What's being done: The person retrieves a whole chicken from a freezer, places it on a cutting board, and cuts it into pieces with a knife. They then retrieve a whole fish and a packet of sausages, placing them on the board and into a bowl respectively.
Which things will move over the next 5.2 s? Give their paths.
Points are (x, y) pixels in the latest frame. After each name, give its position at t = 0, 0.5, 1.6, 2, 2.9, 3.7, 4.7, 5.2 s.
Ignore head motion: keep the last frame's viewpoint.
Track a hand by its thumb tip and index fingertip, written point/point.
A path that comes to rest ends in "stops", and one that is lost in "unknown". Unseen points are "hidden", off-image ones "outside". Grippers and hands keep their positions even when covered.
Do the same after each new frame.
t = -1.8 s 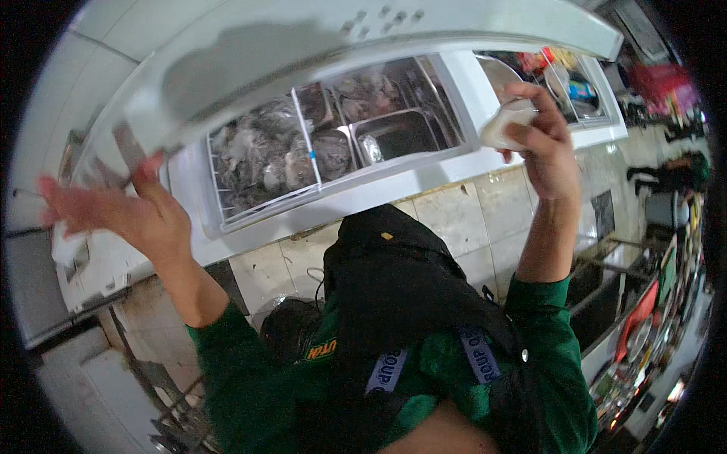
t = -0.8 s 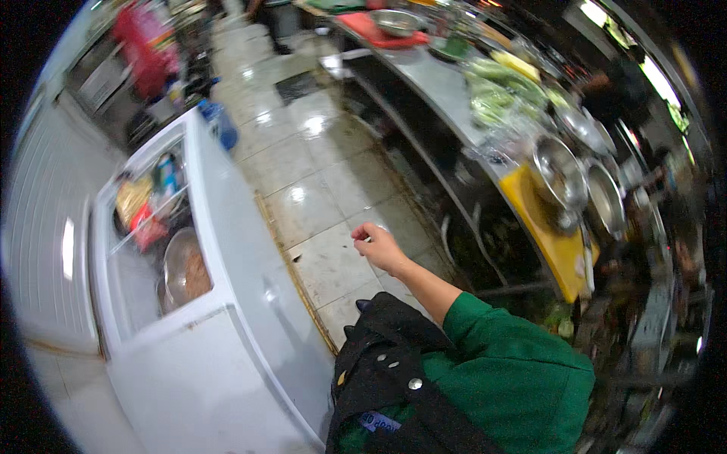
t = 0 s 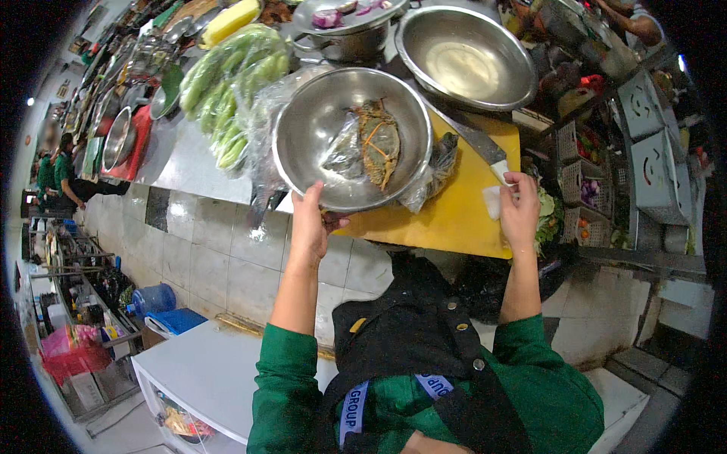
steel bowl with crab: (352, 138) (169, 188) (161, 160) stops
small white food cube: (492, 202) (486, 197) (223, 169) (169, 170) (169, 170) (169, 170) hidden hidden
small plastic packet of gray seafood: (432, 173) (432, 173) (184, 124) (151, 169) (151, 169) (151, 169) hidden hidden
whole fish in clear plastic: (266, 159) (266, 159) (266, 159) (266, 159) (277, 128) (318, 82) (284, 116) (284, 116)
raw chicken: (302, 97) (302, 97) (302, 97) (307, 97) (319, 97) (382, 111) (340, 114) (340, 114)
clear plastic bag: hidden (315, 96) hidden hidden (310, 97) (367, 120) (338, 114) (338, 114)
clear bag of green vegetables: (231, 91) (231, 91) (231, 91) (231, 91) (231, 91) (231, 91) (206, 52) (189, 41)
left hand: (321, 183)/(316, 178) (165, 249)/(170, 244) (173, 203)/(174, 198) (191, 202)/(193, 194) (293, 156)/(294, 130) (336, 113)/(342, 94) (193, 7)/(180, 3) unknown
right hand: (506, 187)/(508, 176) (485, 208)/(488, 194) (156, 125)/(169, 108) (202, 96)/(205, 89) (322, 109)/(344, 78) (402, 121)/(424, 101) (455, 241)/(468, 226) (475, 334)/(483, 327)

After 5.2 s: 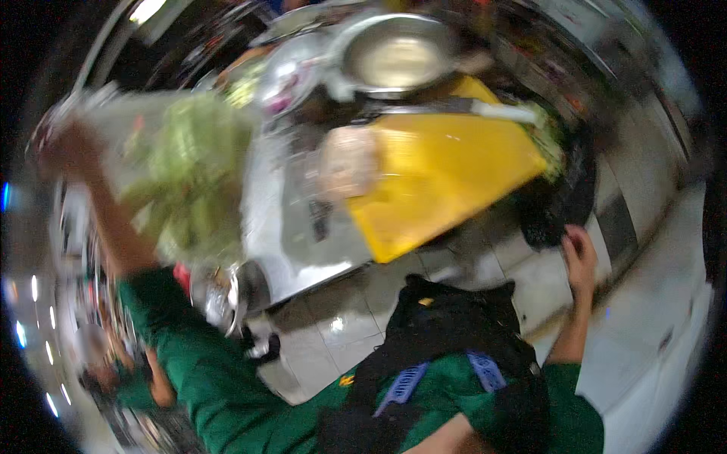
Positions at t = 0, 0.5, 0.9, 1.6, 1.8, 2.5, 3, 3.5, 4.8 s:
raw chicken: (350, 161) (350, 161) (350, 161) (350, 161) (350, 161) (350, 161) (350, 161) (350, 161) (400, 173)
clear plastic bag: (348, 162) (348, 162) (348, 162) (348, 162) (348, 162) (348, 162) (348, 162) (348, 162) (395, 171)
clear bag of green vegetables: (187, 179) (518, 104) (664, 204) (628, 181) (606, 164) (588, 168) hidden hidden hidden
right hand: (566, 240)/(567, 231) (665, 245)/(673, 229) (663, 216)/(671, 205) (633, 182)/(630, 176) (607, 173)/(606, 174) (594, 164)/(593, 159) (564, 223)/(558, 220) (506, 197)/(498, 193) (416, 198)/(399, 152)

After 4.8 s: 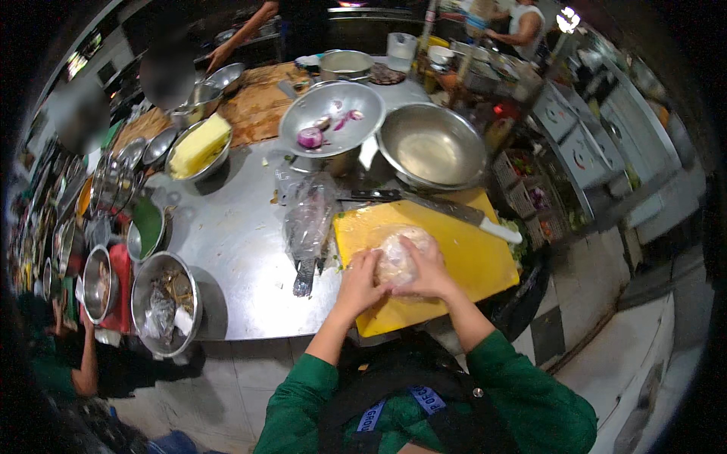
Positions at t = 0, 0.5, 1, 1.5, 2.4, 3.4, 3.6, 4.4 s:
steel bowl with crab: (165, 304) (165, 304) (165, 304) (165, 304) (165, 304) (167, 291) (189, 256) hidden
clear plastic bag: (401, 255) (429, 240) (573, 269) (533, 276) (528, 285) hidden hidden hidden
left hand: (390, 288)/(378, 253) (383, 271)/(368, 236) (280, 305)/(261, 289) (268, 391)/(253, 374) (311, 405)/(290, 394) (177, 322)/(162, 311) (195, 306)/(192, 290) (102, 330)/(106, 335)
right hand: (406, 284)/(407, 238) (440, 226)/(440, 215) (563, 285)/(571, 281) (530, 282)/(533, 276) (518, 296)/(518, 296) (342, 278)/(335, 267) (246, 206)/(241, 202) (168, 137)/(172, 138)

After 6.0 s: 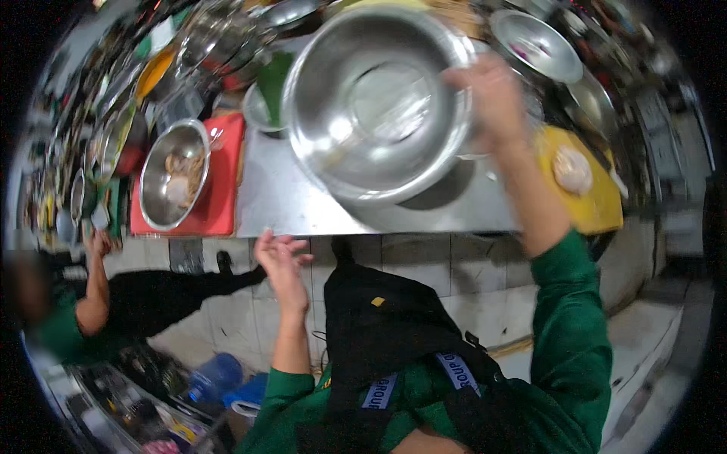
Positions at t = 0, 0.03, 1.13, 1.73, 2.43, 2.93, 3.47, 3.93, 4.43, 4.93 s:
raw chicken: (571, 169) (571, 169) (563, 170) (572, 185) (575, 188) (576, 192) stops
empty steel bowl: (378, 104) (369, 130) (325, 169) stops
left hand: (263, 250)/(260, 236) (295, 254)/(291, 231) (557, 183)/(547, 145) (562, 194)/(552, 157) (569, 198)/(554, 165) (577, 195)/(563, 173) (570, 199)/(563, 175) (573, 193)/(563, 177) (572, 196)/(581, 165) (569, 191)/(573, 164)
right hand: (443, 62)/(450, 64) (441, 102)/(451, 105) (565, 187)/(566, 154) (577, 195)/(565, 183) (579, 193)/(562, 168) (566, 191)/(566, 171) (580, 200)/(573, 187) (574, 187)/(575, 166) (582, 198)/(581, 172) (578, 185)/(578, 166)

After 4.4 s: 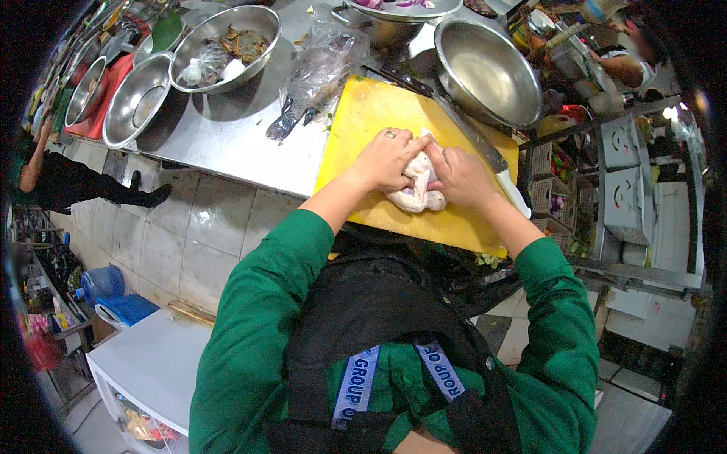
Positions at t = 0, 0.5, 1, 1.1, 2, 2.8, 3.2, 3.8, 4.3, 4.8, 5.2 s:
raw chicken: (417, 179) (414, 179) (423, 160) (420, 156) (390, 157) (387, 153) (410, 129) (393, 139) (386, 149) (388, 144) (382, 130)
large white-handled knife: (486, 152) (486, 152) (486, 152) (486, 152) (486, 152) (486, 152) (470, 132) (454, 174) (434, 187) (395, 151) (400, 169)
left hand: (408, 179)/(430, 138) (407, 172)/(422, 137) (419, 161)/(423, 128) (415, 161)/(418, 128) (379, 90)/(367, 110) (327, 105)/(322, 121) (387, 81)/(375, 84) (370, 125)/(352, 135) (358, 140)/(346, 133) (345, 142)/(341, 139) (354, 142)/(354, 139)
right hand: (429, 188)/(428, 148) (425, 169)/(434, 143) (437, 139)/(445, 120) (427, 164)/(425, 144) (381, 156)/(379, 141) (405, 174)/(391, 148) (478, 154)/(494, 148) (466, 222)/(473, 221) (452, 209)/(459, 211) (408, 181)/(423, 180) (408, 185)/(422, 186)

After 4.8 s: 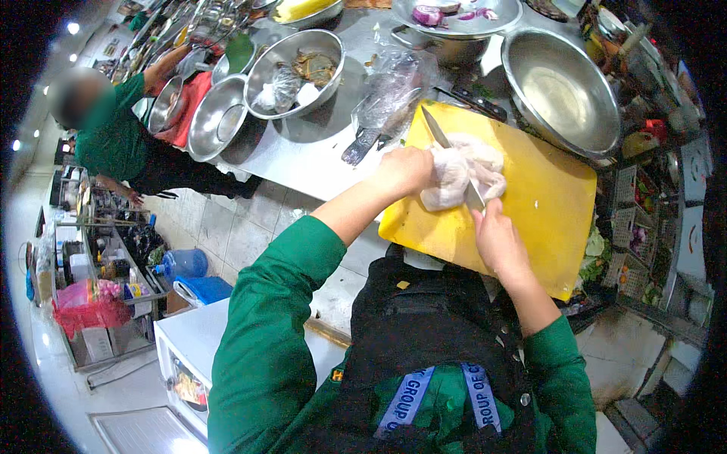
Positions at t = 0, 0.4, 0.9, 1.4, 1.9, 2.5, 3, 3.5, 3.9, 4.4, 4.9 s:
raw chicken: (460, 173) (452, 159) (463, 197) (466, 199) (434, 205) (472, 208) (478, 201) (475, 202) (471, 208) (460, 197) (471, 209)
large white-handled knife: (466, 182) (469, 201) (495, 219) (599, 174) (501, 227) (488, 204) (486, 196) (486, 188) (602, 163) (514, 187) (532, 216)
left hand: (417, 169)/(413, 166) (424, 171)/(424, 168) (408, 224)/(406, 210) (419, 218)/(407, 216) (394, 197)/(398, 207) (453, 182)/(451, 177) (456, 171)/(449, 165) (452, 184)/(445, 176) (442, 179)/(440, 172) (437, 180)/(441, 173) (452, 188)/(451, 181)
right hand: (476, 214)/(492, 214) (475, 219)/(491, 220) (498, 263)/(509, 250) (526, 243)/(552, 238) (506, 275)/(520, 273) (493, 254)/(509, 252) (493, 248)/(511, 243) (492, 236)/(509, 234) (556, 243)/(569, 237) (511, 260)/(526, 259) (494, 241)/(511, 249)

